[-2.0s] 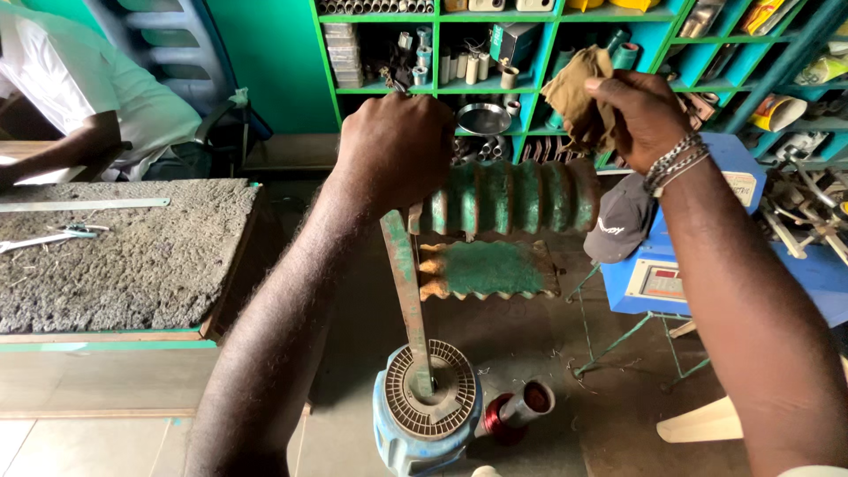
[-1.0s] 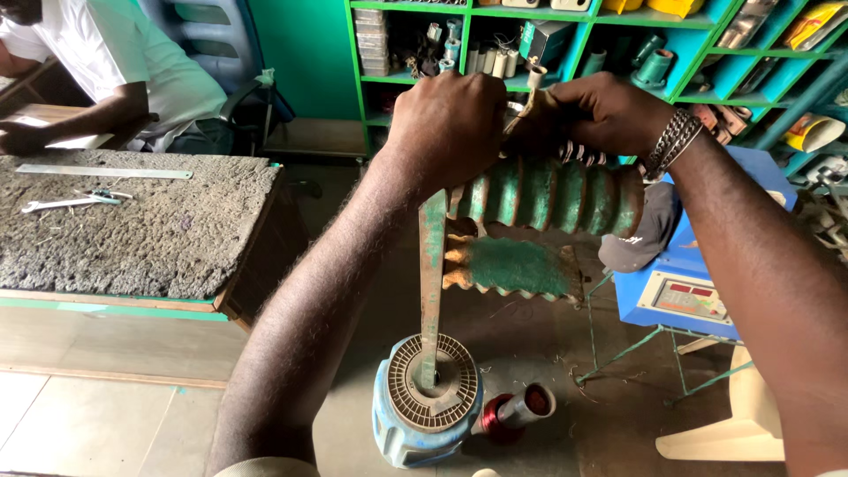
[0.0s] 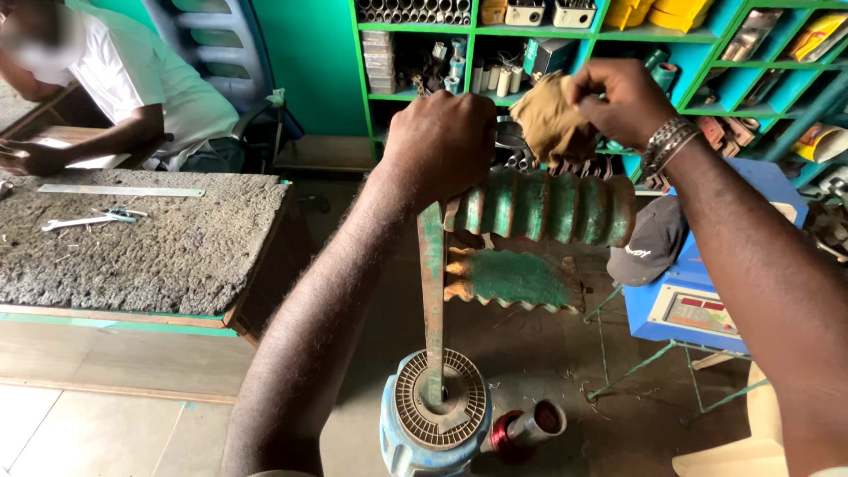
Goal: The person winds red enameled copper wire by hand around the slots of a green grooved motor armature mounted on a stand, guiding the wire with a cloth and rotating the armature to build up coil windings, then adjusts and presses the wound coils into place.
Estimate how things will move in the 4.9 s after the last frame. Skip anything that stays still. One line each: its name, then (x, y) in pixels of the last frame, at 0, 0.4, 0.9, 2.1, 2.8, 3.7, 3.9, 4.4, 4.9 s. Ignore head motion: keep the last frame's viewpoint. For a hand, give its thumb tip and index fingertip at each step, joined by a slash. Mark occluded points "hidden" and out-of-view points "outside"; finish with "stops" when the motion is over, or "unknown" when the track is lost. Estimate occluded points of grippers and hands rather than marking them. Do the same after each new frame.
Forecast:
tan cloth rag: (551, 119) (576, 105) (514, 131) hidden hidden (500, 143) (510, 145) stops
red enameled copper wire: hidden hidden hidden hidden hidden (490, 251) (485, 243) (482, 245) (477, 240)
green grooved winding form on metal bar: (530, 209) (529, 206) (526, 208) (537, 193) stops
left hand: (490, 126)/(481, 133) (493, 126)/(486, 132) (486, 130)/(477, 129) (485, 141)/(482, 138) (483, 155)/(480, 137) (479, 317)/(481, 321) (457, 325)/(459, 337) (449, 333)/(452, 341) (436, 288)/(434, 284)
right hand: (571, 102)/(562, 90) (594, 104)/(567, 65) (562, 151)/(530, 128) (499, 127)/(492, 125) (493, 130)/(481, 130) (511, 133)/(484, 129) (514, 137)/(489, 131) (519, 144)/(492, 140) (523, 133)/(487, 131)

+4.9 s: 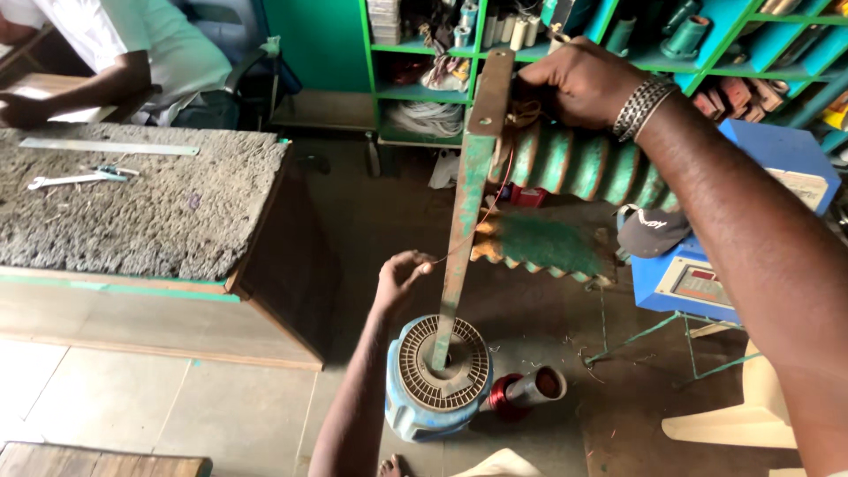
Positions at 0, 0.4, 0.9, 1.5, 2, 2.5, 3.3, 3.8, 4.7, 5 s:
tan cloth rag: (525, 111) (526, 112) (504, 122) (490, 131) (484, 141) (531, 95) (487, 404) outside outside (529, 135)
red enameled copper wire: (488, 209) (498, 182) (492, 191) (474, 180) hidden hidden (474, 357) (546, 108) (531, 168) (520, 244)
green grooved winding form on metal bar: (570, 167) (570, 167) (558, 176) (552, 187) (550, 193) (565, 208) (522, 116) (596, 208) (594, 157) (605, 231)
left hand: (443, 257)/(441, 253) (449, 212)/(430, 183) (485, 211)/(484, 214) (493, 224)/(463, 240) (481, 222)/(409, 155) (470, 238)/(466, 168) (450, 159)/(437, 116) (496, 241)/(466, 161) (508, 190)/(491, 131) (494, 262)/(473, 180)
right hand: (545, 94)/(506, 91) (535, 101)/(509, 96) (520, 109)/(497, 104) (502, 123)/(485, 117) (488, 132)/(471, 126) (551, 85)/(527, 85) (492, 384)/(493, 376) outside (688, 20)/(665, 15) (531, 131)/(515, 123)

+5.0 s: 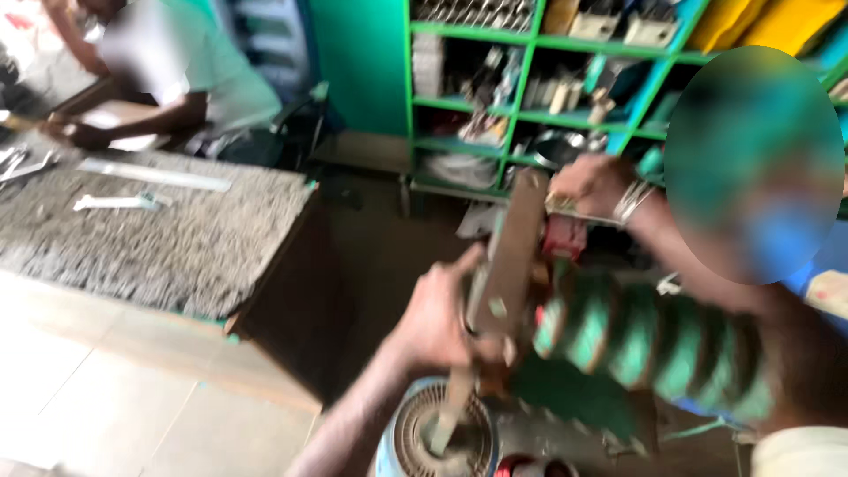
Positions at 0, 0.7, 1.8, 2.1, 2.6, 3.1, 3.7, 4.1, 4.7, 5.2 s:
tan cloth rag: (559, 201) (764, 41) (569, 188) (471, 453) (562, 181) hidden hidden hidden hidden (467, 402)
red enameled copper wire: (541, 315) (574, 255) (541, 343) (509, 227) (542, 306) (517, 281) (521, 282) (471, 295) (536, 263) (496, 219)
green grooved winding form on metal bar: (629, 338) (646, 253) (643, 374) (585, 221) (636, 334) (603, 292) (607, 292) (563, 307) (620, 280) (567, 212)
left hand: (503, 344)/(489, 250) (534, 271)/(516, 202) (498, 370)/(490, 295) (491, 244)/(491, 184) (499, 341)/(497, 269) (488, 314)/(490, 244) (493, 316)/(461, 224) (458, 324)/(459, 274) (504, 291)/(508, 219) (479, 238)/(477, 179)
right hand: (562, 198)/(545, 188) (769, 113)/(757, 99) (578, 184)/(569, 183) (506, 464)/(488, 439) (570, 181)/(567, 168) (535, 276)/(540, 265) (482, 431)/(495, 416) (490, 245)/(505, 238) (730, 82)/(716, 73) (478, 405)/(482, 398)

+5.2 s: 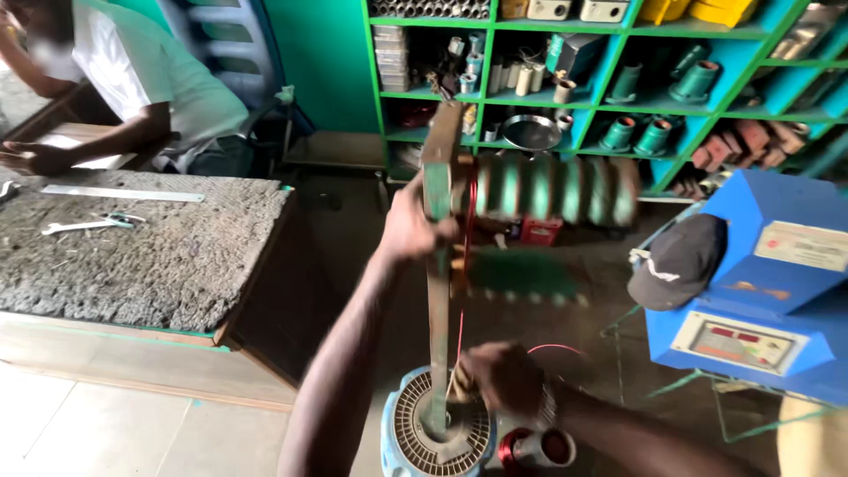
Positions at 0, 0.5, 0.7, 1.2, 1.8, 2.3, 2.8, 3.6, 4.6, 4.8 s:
tan cloth rag: (461, 384) (570, 50) (567, 72) (560, 120) (553, 167) (496, 458) (524, 153) (618, 315) (522, 171) (553, 111)
red enameled copper wire: (472, 205) (542, 296) (497, 269) (512, 248) (456, 258) (481, 221) (519, 289) (515, 237) (472, 276) (455, 273)
green grooved winding form on metal bar: (537, 191) (628, 320) (581, 275) (591, 251) (542, 256) (551, 196) (608, 308) (590, 225) (562, 277) (549, 271)
left hand: (456, 225)/(448, 168) (496, 330)/(489, 257) (474, 303)/(469, 231) (485, 280)/(475, 214) (453, 284)/(454, 229) (468, 226)/(462, 177) (485, 320)/(480, 248) (491, 256)/(481, 191) (458, 301)/(458, 234) (445, 305)/(451, 256)
right hand: (472, 386)/(475, 379) (577, 77)/(588, 65) (475, 272)/(480, 266) (600, 149)/(597, 140) (559, 169)/(550, 167) (514, 456)/(495, 460) (530, 159)/(504, 150) (666, 314)/(654, 308) (539, 149)/(528, 154) (561, 104)/(564, 105)

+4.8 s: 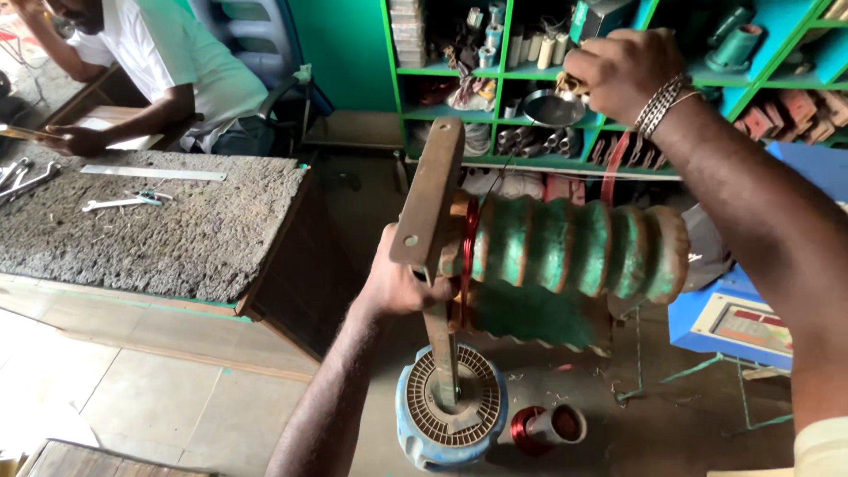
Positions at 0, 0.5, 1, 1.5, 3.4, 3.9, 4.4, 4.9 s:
tan cloth rag: (571, 85) (468, 397) (583, 16) (468, 326) hidden (466, 377) outside (479, 373)
red enameled copper wire: (468, 252) (470, 212) (537, 253) (470, 222) (474, 247) (447, 211) (533, 247) (485, 190)
green grooved winding form on metal bar: (556, 249) (545, 197) (621, 260) (549, 202) (562, 243) (520, 192) (616, 251) (557, 175)
left hand: (452, 281)/(459, 233) (452, 236)/(445, 204) (501, 282)/(481, 204) (455, 244)/(447, 208) (460, 282)/(455, 227) (435, 236)/(426, 207) (496, 278)/(476, 204) (468, 213)/(452, 151)
right hand: (579, 77)/(582, 78) (475, 386)/(473, 381) (602, 13)/(584, 20) (467, 321)/(467, 313) outside (463, 374)/(458, 376) outside (481, 378)/(466, 380)

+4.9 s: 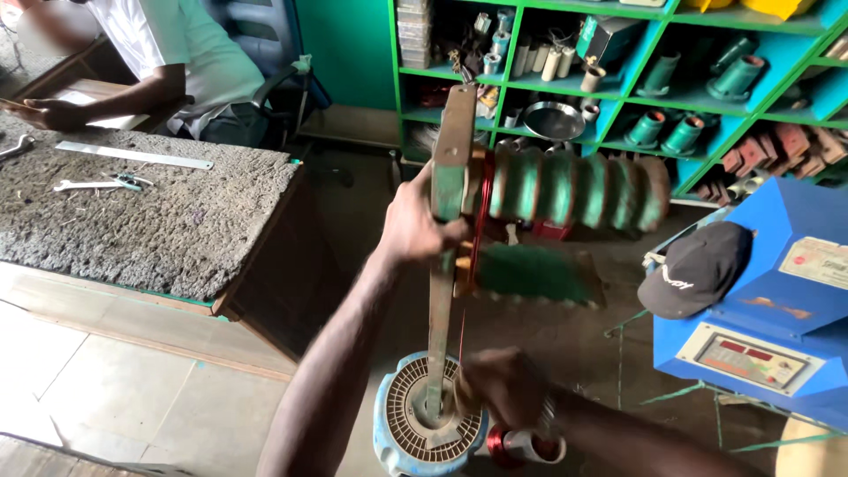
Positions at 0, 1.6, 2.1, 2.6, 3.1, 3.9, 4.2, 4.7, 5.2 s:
tan cloth rag: (465, 391) hidden (450, 405) (539, 63) (490, 433) (453, 364) (578, 426) (507, 422) (460, 420)
red enameled copper wire: (484, 201) (517, 248) (461, 204) (510, 273) (474, 185) (476, 217) (500, 211) (484, 259) (484, 210)
green grooved winding form on metal bar: (559, 192) (599, 256) (534, 185) (594, 281) (547, 168) (552, 208) (578, 195) (575, 264) (561, 199)
left hand: (465, 225)/(453, 158) (480, 280)/(458, 197) (446, 225)/(439, 167) (467, 295)/(466, 219) (462, 203)/(454, 150) (458, 244)/(452, 175) (480, 236)/(454, 166) (459, 289)/(458, 221) (464, 235)/(459, 171)
right hand: (466, 396)/(451, 397) (615, 44)/(564, 36) (464, 407)/(449, 391) (569, 96)/(530, 76) (509, 416)/(507, 405) (464, 363)/(463, 356) (641, 352)/(638, 352) (571, 265)/(548, 262) (490, 416)/(469, 419)

